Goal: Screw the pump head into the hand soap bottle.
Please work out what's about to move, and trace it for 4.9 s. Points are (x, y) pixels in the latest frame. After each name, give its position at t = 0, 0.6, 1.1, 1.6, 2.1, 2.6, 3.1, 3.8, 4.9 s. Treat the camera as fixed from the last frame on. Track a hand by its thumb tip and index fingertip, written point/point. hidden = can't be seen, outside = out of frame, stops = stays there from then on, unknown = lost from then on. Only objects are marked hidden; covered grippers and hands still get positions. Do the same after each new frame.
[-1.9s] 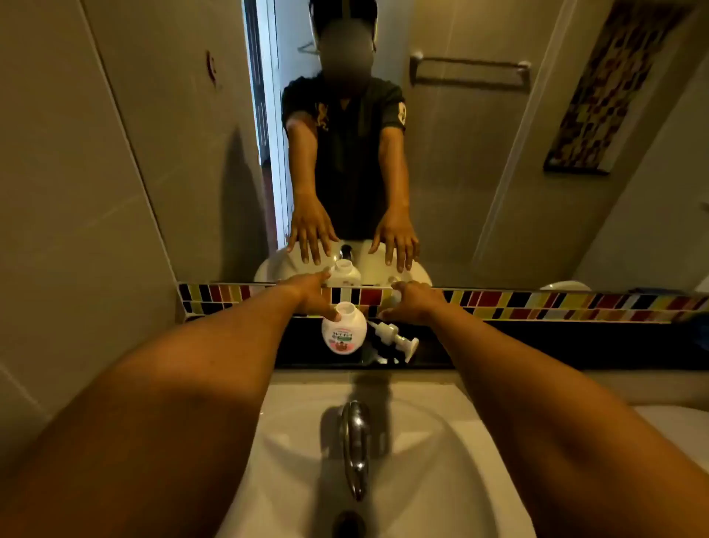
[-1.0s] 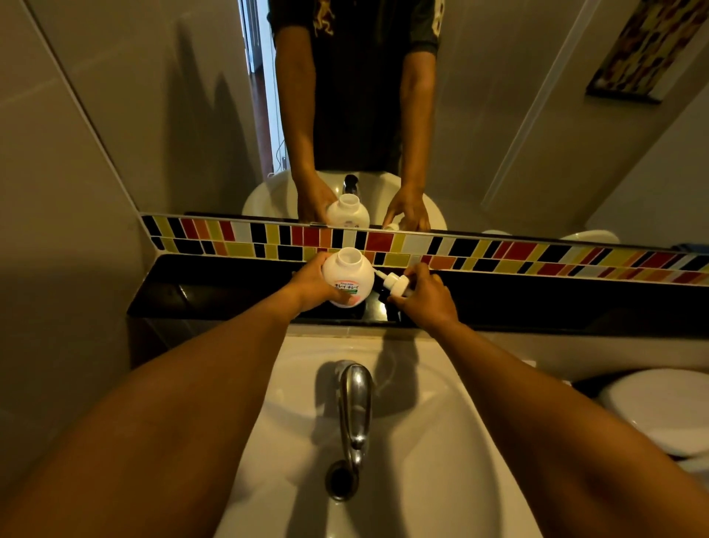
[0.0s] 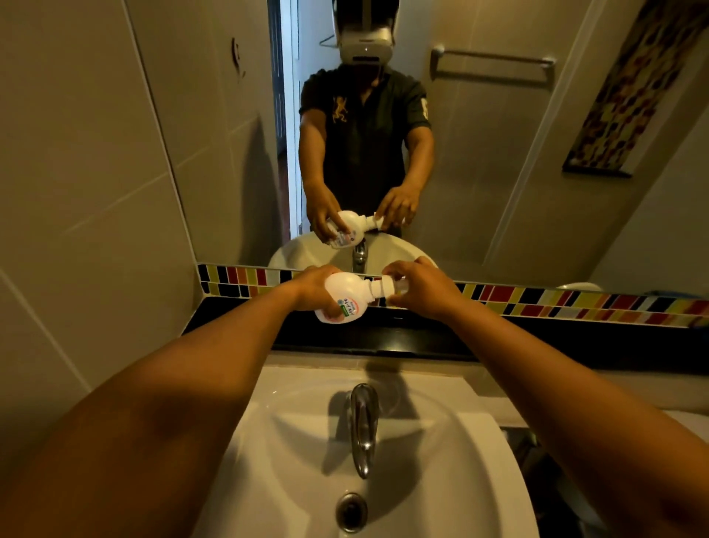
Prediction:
white hand soap bottle: (345, 297) (349, 303) (354, 293) (357, 288) (360, 291) (358, 293) (364, 294) stops
white pump head: (389, 287) (391, 282) (396, 261) (397, 249) (399, 252) (395, 248) (403, 247) (408, 246) (398, 255)
left hand: (340, 316)/(343, 280) (346, 320)/(347, 283) (356, 311)/(353, 280) (360, 303)/(359, 277) (358, 301)/(358, 278) (355, 299)/(359, 284) (360, 296)/(364, 288) (368, 293)/(371, 282) (366, 299)/(365, 279)
right hand: (389, 301)/(385, 274) (384, 298)/(380, 256) (383, 272)/(382, 270) (374, 253)/(375, 262) (380, 262)/(379, 264) (382, 266)/(377, 258) (389, 266)/(382, 251) (387, 253)/(388, 255) (378, 264)/(379, 275)

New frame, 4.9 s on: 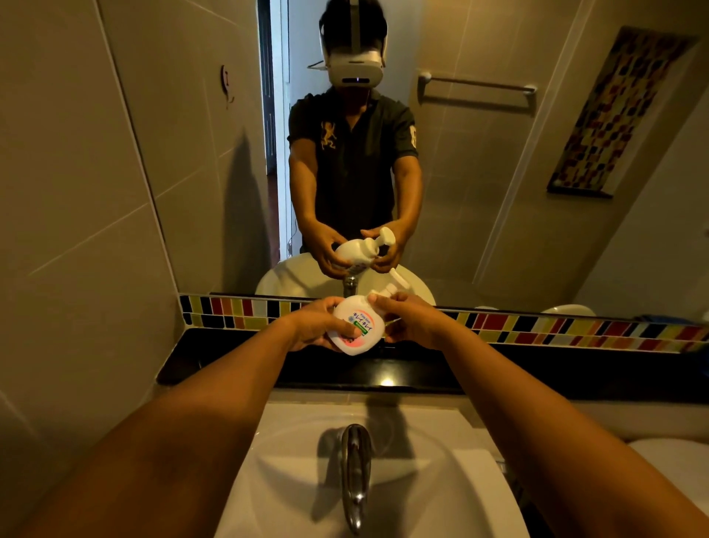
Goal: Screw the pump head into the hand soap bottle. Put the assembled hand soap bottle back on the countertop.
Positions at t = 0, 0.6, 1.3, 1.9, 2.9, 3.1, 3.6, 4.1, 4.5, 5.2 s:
white hand soap bottle: (357, 325) (353, 322) (353, 323) (369, 322) (364, 337) (360, 336) (365, 346) (360, 344) stops
white pump head: (390, 288) (385, 286) (389, 286) (406, 277) (388, 297) (375, 297) (373, 309) (363, 313) stops
left hand: (358, 334)/(356, 311) (351, 331)/(350, 307) (351, 333)/(350, 306) (362, 319)/(366, 317) (370, 346)/(358, 319) (363, 349)/(349, 323) (361, 357)/(357, 335) (354, 359)/(348, 328) stops
right hand: (369, 297)/(371, 307) (372, 303)/(369, 297) (369, 301)/(367, 291) (376, 278)/(381, 293) (372, 303)/(373, 308) (376, 324)/(373, 316) (373, 356)/(374, 330) (365, 359)/(369, 333) (365, 355)/(369, 329) (378, 295)/(368, 304)

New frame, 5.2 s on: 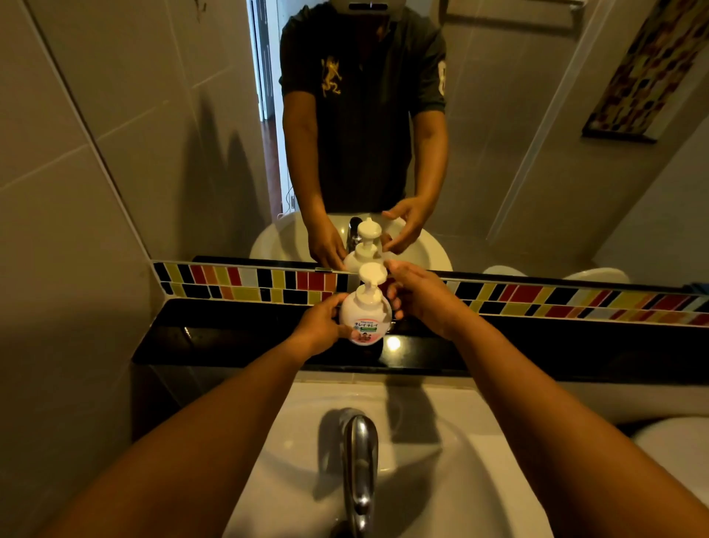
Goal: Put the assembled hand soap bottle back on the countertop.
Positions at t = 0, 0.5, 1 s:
right hand: (390, 265)/(377, 275) (380, 263)/(364, 268) (378, 263)/(365, 271)

